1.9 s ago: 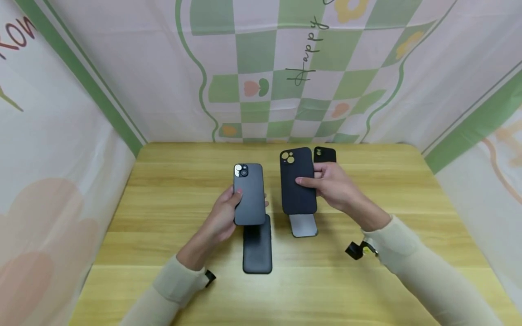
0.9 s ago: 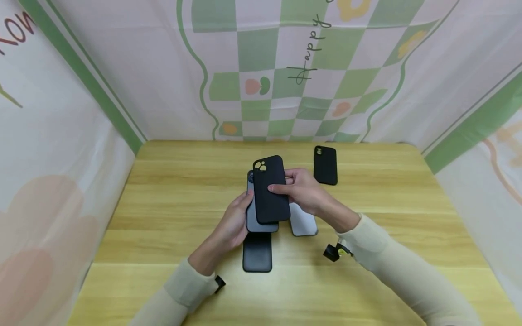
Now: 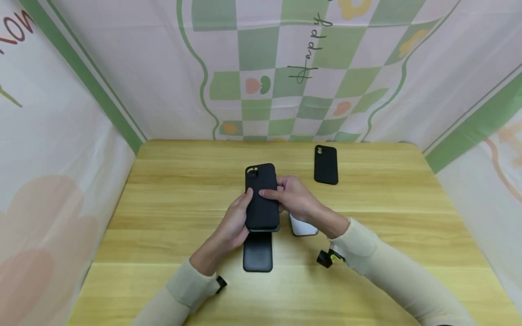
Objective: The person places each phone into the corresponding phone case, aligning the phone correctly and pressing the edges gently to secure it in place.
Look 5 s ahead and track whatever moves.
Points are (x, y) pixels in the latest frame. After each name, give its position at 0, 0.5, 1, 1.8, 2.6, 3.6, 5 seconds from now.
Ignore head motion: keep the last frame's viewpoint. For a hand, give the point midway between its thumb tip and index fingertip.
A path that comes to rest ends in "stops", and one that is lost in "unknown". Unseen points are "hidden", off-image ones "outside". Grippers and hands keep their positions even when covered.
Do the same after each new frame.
dark gray phone: (263, 202) (264, 201) (261, 200) (266, 206) (267, 207) (265, 206) (269, 211)
black case with diagonal camera holes: (262, 196) (264, 200) (261, 198) (266, 206) (267, 206) (265, 205) (269, 211)
left hand: (267, 187) (268, 187) (266, 188) (274, 193) (277, 195) (275, 195) (279, 206)
right hand: (271, 192) (272, 197) (284, 186) (274, 176) (277, 176) (283, 180) (277, 180)

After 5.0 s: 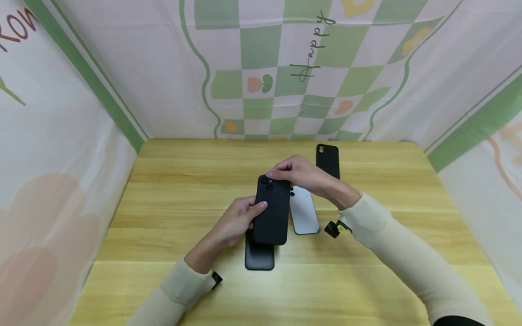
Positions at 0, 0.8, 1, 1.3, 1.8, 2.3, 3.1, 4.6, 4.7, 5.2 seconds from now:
dark gray phone: (272, 210) (272, 209) (267, 202) (264, 197) (261, 192) (261, 192) (264, 194) (257, 194) stops
black case with diagonal camera holes: (272, 210) (272, 209) (267, 202) (264, 197) (261, 192) (261, 192) (264, 194) (257, 194) stops
left hand: (281, 205) (281, 202) (276, 197) (273, 191) (268, 186) (268, 185) (271, 190) (263, 183) (261, 182) (259, 182)
right hand: (279, 179) (278, 178) (284, 180) (282, 180) (281, 186) (282, 192) (285, 193) (292, 199) (293, 197) (294, 195)

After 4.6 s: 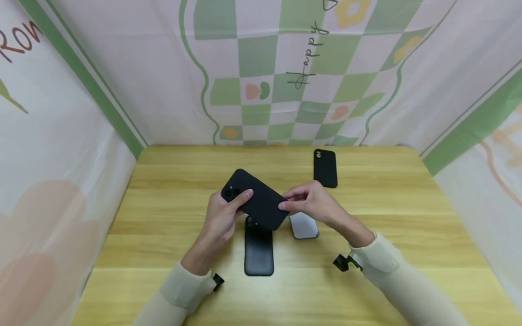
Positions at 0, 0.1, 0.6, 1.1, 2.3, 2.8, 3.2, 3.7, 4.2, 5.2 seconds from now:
dark gray phone: (255, 199) (254, 197) (253, 197) (256, 198) (252, 190) (253, 189) (254, 186) (253, 183) (250, 193) (222, 197)
black case with diagonal camera holes: (255, 199) (254, 197) (253, 197) (256, 198) (252, 190) (253, 189) (254, 186) (253, 183) (250, 193) (222, 197)
left hand: (261, 188) (259, 187) (257, 187) (259, 190) (251, 183) (251, 182) (252, 179) (258, 182) (257, 190) (230, 190)
right hand: (290, 204) (291, 201) (292, 199) (294, 197) (291, 199) (290, 202) (291, 202) (288, 204) (280, 201) (245, 209)

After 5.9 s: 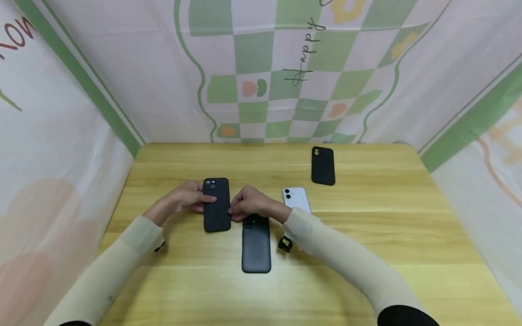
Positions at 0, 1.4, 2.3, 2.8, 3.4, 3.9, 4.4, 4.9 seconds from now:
left hand: (226, 199) (234, 187) (308, 198) (315, 205) (312, 210) (307, 210) stops
right hand: (240, 212) (311, 161) (335, 163) (329, 166) (331, 167) stops

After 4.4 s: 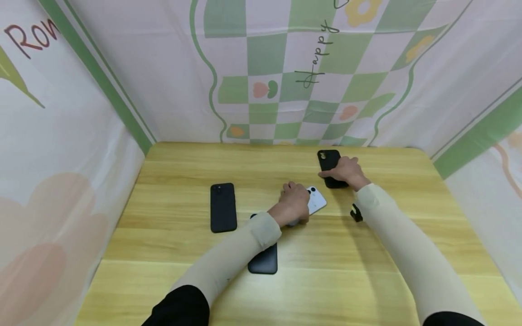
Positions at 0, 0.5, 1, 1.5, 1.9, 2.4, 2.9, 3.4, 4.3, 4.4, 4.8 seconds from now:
white phone: (308, 206) (308, 205) (309, 205) (308, 197) (298, 186) (292, 181) (291, 183) (288, 191) (292, 197) stops
black case with vertical camera holes: (333, 169) (334, 167) (335, 167) (339, 168) (341, 164) (337, 155) (319, 159) (300, 168) (290, 178) stops
left hand: (312, 209) (312, 210) (317, 203) (320, 194) (312, 179) (305, 171) (298, 166) (290, 160) (295, 166) stops
right hand: (342, 169) (343, 170) (347, 167) (351, 169) (352, 164) (346, 154) (327, 154) (311, 163) (302, 173) (302, 174) (310, 167)

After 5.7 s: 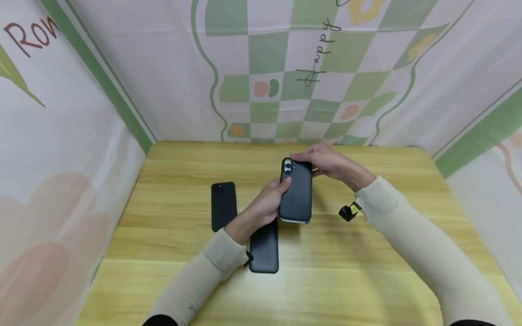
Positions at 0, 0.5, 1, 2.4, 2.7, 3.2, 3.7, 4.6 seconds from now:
white phone: (295, 194) (296, 193) (296, 193) (296, 194) (291, 193) (288, 185) (286, 186) (282, 184)
black case with vertical camera holes: (296, 189) (296, 193) (296, 193) (296, 194) (291, 193) (288, 185) (286, 186) (282, 184)
left hand: (305, 177) (307, 180) (307, 181) (306, 185) (301, 186) (296, 177) (294, 179) (288, 175)
right hand: (303, 163) (302, 165) (303, 166) (311, 169) (308, 169) (305, 169) (305, 179) (302, 185)

